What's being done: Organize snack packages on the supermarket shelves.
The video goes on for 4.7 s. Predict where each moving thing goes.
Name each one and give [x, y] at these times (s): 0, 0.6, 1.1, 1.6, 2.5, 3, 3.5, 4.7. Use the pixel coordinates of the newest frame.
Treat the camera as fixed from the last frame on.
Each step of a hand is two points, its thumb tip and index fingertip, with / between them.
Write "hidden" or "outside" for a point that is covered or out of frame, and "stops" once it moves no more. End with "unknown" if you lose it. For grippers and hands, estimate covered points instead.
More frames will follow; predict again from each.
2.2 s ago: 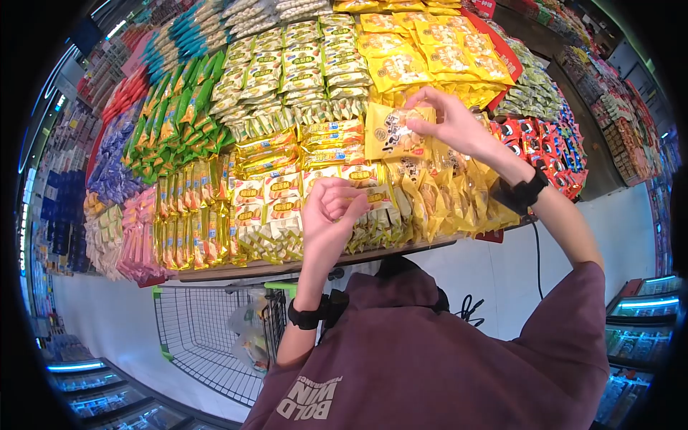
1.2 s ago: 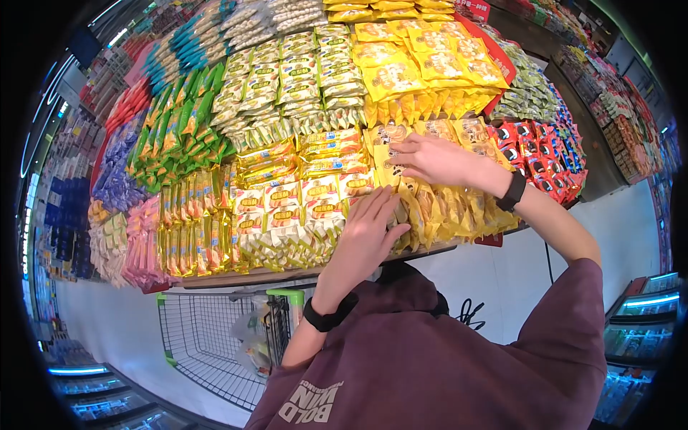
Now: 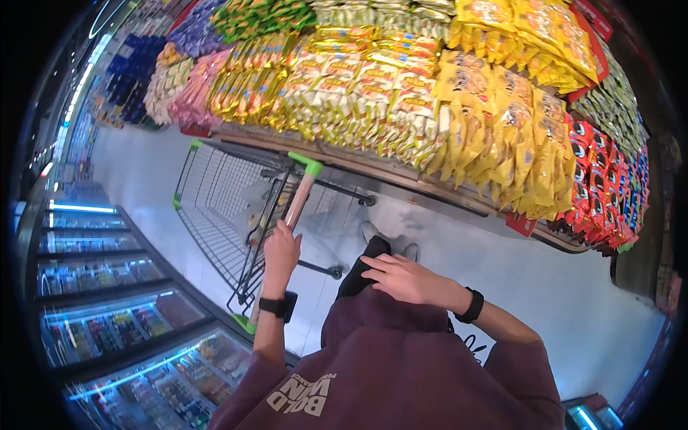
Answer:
yellow cracker packet: hidden [287, 200] [287, 200] [279, 200] [263, 201] [201, 223] [283, 187] [512, 165]
left hand: [299, 236]/[285, 231] [233, 230]/[232, 230] [253, 246]/[248, 247] [248, 251]/[245, 234] [226, 247]/[220, 237] [206, 233]/[204, 222] [272, 189]/[271, 176] [460, 146]/[471, 144]
right hand: [376, 290]/[367, 277] [281, 279]/[274, 274] [249, 196]/[250, 195] [278, 202]/[280, 198] [260, 201]/[258, 198] [202, 220]/[213, 210] [291, 160]/[303, 161] [536, 173]/[531, 164]

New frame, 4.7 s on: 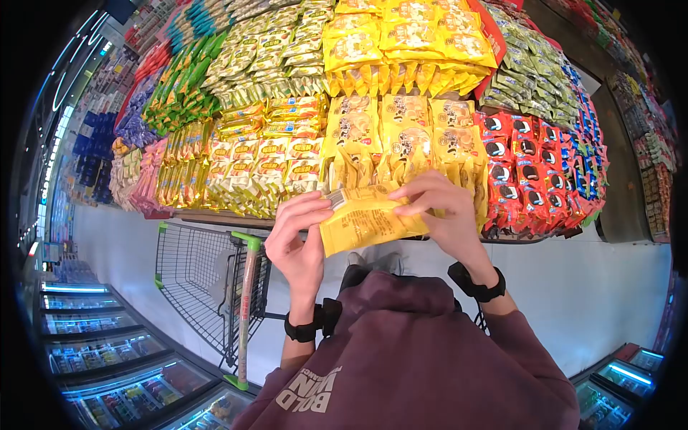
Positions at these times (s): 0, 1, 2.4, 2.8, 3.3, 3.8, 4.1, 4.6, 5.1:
yellow cracker packet: [372, 218] [357, 184] [374, 187] [372, 202] [367, 189] [372, 220] [404, 209] [417, 121] [411, 128]
left hand: [321, 215]/[326, 212] [341, 214]/[330, 193] [379, 208]/[367, 184] [366, 213]/[356, 189] [369, 217]/[354, 194] [362, 221]/[347, 199] [385, 215]/[374, 199] [391, 119]/[386, 97] [391, 119]/[385, 104]
right hand: [416, 210]/[400, 207] [396, 175]/[396, 184] [392, 202]/[401, 176] [385, 207]/[391, 176] [383, 184]/[390, 160] [388, 234]/[397, 198] [418, 226]/[430, 190] [431, 129]/[432, 103] [423, 144]/[423, 119]

